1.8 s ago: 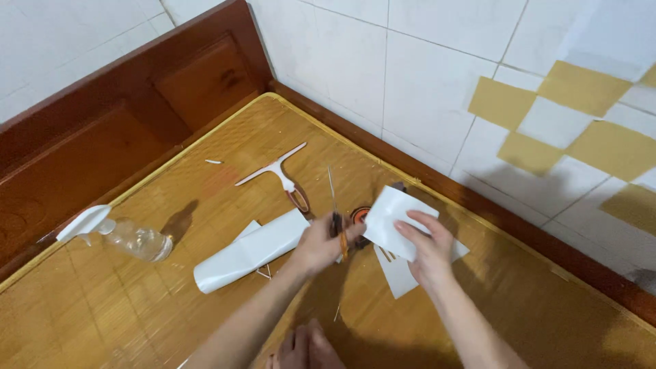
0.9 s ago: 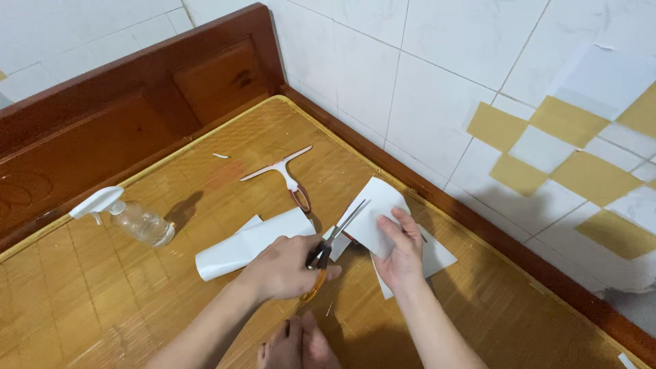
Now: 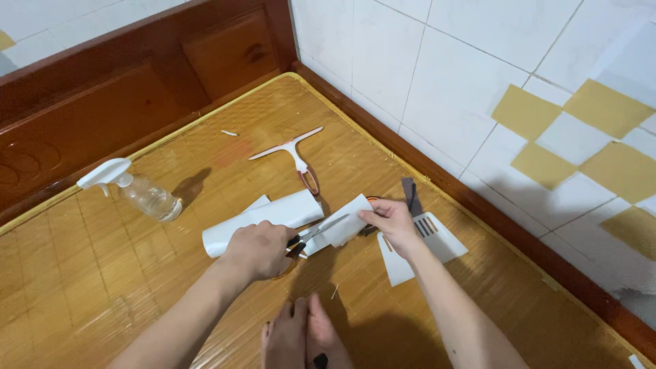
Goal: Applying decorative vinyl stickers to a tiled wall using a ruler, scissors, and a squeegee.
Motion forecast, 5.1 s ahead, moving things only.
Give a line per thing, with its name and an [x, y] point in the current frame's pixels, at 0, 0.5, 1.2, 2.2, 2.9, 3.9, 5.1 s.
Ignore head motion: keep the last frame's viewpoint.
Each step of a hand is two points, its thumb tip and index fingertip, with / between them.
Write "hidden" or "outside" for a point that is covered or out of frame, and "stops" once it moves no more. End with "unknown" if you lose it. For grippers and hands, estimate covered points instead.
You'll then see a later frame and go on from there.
orange and black scissors: [299, 240] [296, 235] [307, 249] [326, 246] [346, 260] [366, 286] [369, 286]
white vinyl sticker piece with printed backing: [345, 220] [342, 217] [353, 239] [369, 264] [387, 231] [390, 235] [389, 244]
left hand: [284, 257]/[285, 254] [284, 252]/[292, 236] [297, 256]/[290, 246] [303, 236]/[322, 216] [365, 273]/[349, 275] [383, 294]/[378, 284] [385, 293]/[381, 302]
right hand: [356, 214]/[356, 207] [354, 211]/[354, 208] [365, 244]/[367, 234] [373, 277]/[369, 255] [382, 240]/[396, 222] [387, 246]/[392, 227] [386, 257]/[389, 236]

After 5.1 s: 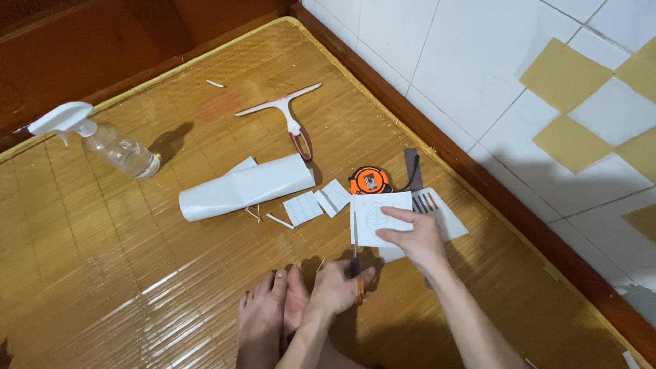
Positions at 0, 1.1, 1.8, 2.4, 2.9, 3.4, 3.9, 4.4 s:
orange and black scissors: [356, 261] [350, 248] [348, 248] [317, 233] [338, 233] [357, 268] [357, 265] [357, 263]
white vinyl sticker piece with printed backing: [381, 218] [376, 223] [375, 224] [362, 215] [383, 246] [396, 210] [390, 212] [391, 212]
left hand: [372, 270]/[368, 279] [374, 257]/[361, 268] [374, 261]/[363, 262] [347, 238]/[335, 225] [354, 255]/[352, 231] [374, 286]/[376, 263] [374, 280]/[379, 266] [374, 278]/[374, 271]
right hand: [378, 232]/[383, 210] [371, 239]/[376, 212] [372, 239]/[376, 213] [374, 223]/[368, 203] [396, 242]/[389, 222] [387, 227]/[394, 197] [380, 229]/[387, 201] [382, 228]/[389, 200]

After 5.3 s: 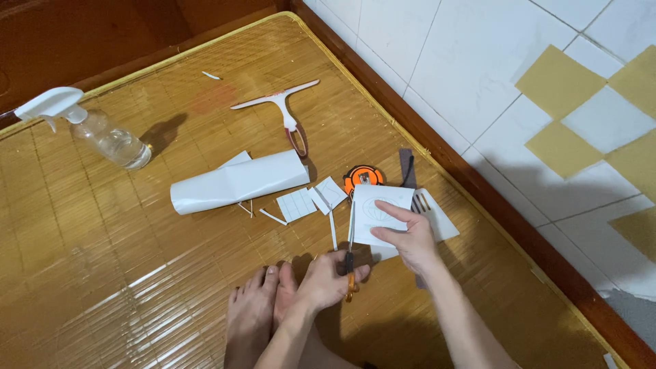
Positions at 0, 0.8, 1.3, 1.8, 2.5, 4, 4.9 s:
orange and black scissors: [350, 256] [345, 254] [340, 246] [315, 226] [324, 231] [359, 258] [357, 259]
white vinyl sticker piece with printed backing: [381, 215] [372, 224] [369, 229] [367, 232] [399, 207] [373, 210] [370, 215]
left hand: [369, 268]/[374, 259] [374, 262]/[358, 271] [371, 253]/[359, 262] [351, 240]/[338, 223] [351, 246]/[341, 230] [367, 280]/[365, 275] [365, 278]/[366, 278]
right hand: [372, 233]/[378, 204] [366, 242]/[369, 211] [365, 247]/[365, 217] [383, 238]/[380, 220] [403, 216]/[414, 195] [381, 220]/[391, 197] [378, 226]/[386, 201]

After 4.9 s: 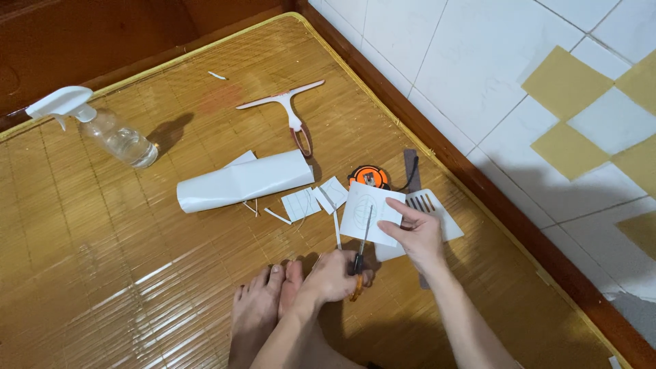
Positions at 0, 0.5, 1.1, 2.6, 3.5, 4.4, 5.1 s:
white vinyl sticker piece with printed backing: [372, 214] [367, 219] [360, 224] [345, 216] [343, 222] [540, 172] [482, 256]
small white vinyl piece: hidden hidden hidden [374, 236] [302, 196] [280, 271] [280, 271]
left hand: [367, 277]/[368, 277] [371, 275]/[367, 275] [372, 262]/[363, 262] [352, 236]/[358, 237] [309, 225]/[300, 194] [509, 216]/[545, 211] [491, 298]/[506, 264]
right hand: [380, 225]/[388, 200] [375, 231]/[385, 203] [370, 236]/[376, 207] [377, 234]/[374, 245] [362, 241]/[355, 234] [535, 209]/[584, 155] [521, 279]/[487, 221]

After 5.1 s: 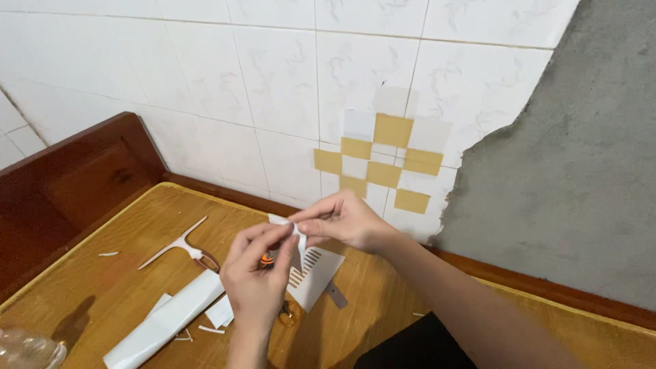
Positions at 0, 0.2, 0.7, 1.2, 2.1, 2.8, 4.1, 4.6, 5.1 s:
white vinyl sticker piece with printed backing: [292, 231] [296, 254] [312, 261] [323, 272] [249, 303] [263, 292] [275, 285] [274, 280] [283, 274]
left hand: [294, 237]/[288, 223] [296, 249]/[290, 238] [310, 254]/[309, 240] [326, 262]/[326, 246] [244, 277]/[241, 267] [265, 269]/[261, 260] [278, 254]/[278, 254] [278, 249]/[280, 249] [286, 246]/[285, 245]
right hand: [300, 228]/[288, 219] [294, 242]/[288, 237] [314, 243]/[301, 222] [328, 256]/[315, 206] [245, 275]/[240, 230] [267, 269]/[268, 239] [282, 259]/[282, 228] [284, 256]/[286, 221] [290, 255]/[290, 214]

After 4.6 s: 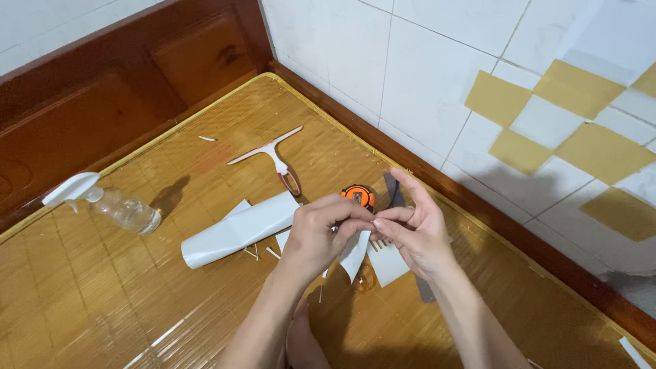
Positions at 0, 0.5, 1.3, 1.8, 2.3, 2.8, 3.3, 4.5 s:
white vinyl sticker piece with printed backing: [355, 253] [369, 257] [397, 292] [392, 287] [387, 286] [386, 279] [384, 264] [391, 263]
left hand: [372, 221]/[375, 222] [388, 231]/[386, 229] [400, 261]/[408, 268] [395, 259]/[403, 261] [394, 258]/[399, 259] [392, 252]/[396, 255] [375, 230]/[392, 237] [396, 248]/[395, 246]
right hand: [377, 225]/[395, 174] [387, 232]/[404, 169] [425, 269]/[442, 165] [416, 263]/[436, 165] [412, 259]/[428, 168] [407, 256]/[422, 167] [404, 240]/[419, 166] [419, 260]/[454, 172]

